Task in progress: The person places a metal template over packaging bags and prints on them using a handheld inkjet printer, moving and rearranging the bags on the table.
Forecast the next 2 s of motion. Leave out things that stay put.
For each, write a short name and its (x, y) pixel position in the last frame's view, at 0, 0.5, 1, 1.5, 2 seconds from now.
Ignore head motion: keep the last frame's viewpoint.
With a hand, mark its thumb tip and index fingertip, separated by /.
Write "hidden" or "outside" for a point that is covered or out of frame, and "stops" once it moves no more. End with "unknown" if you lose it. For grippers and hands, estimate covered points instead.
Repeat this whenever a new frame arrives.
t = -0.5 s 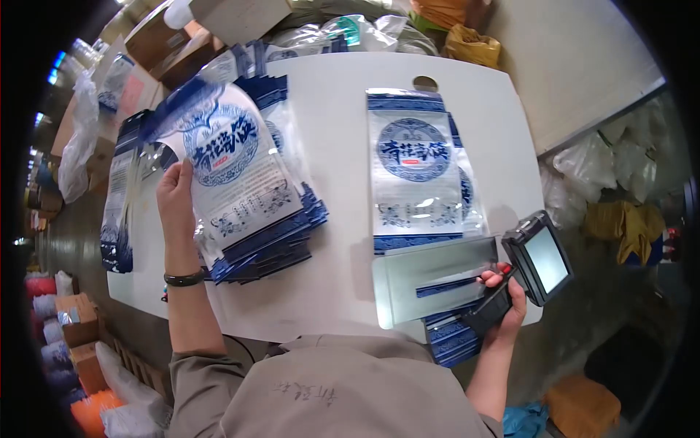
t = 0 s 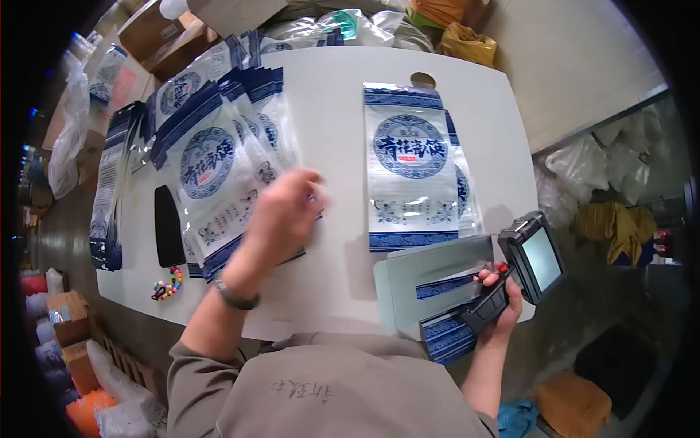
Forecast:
metal template with slot: (435, 283) (435, 283) (430, 185) (422, 187) (410, 187)
black handheld inkjet printer: (524, 267) (525, 268) (524, 266) (522, 261) (472, 206)
left hand: (314, 193)/(305, 183) (407, 237)/(400, 233) (390, 175)/(381, 172) (389, 173)/(379, 159) (388, 173)/(378, 157)
right hand: (511, 280)/(497, 263) (509, 279)/(497, 262) (508, 277)/(495, 262) (508, 277)/(495, 263) (452, 243)/(452, 240)

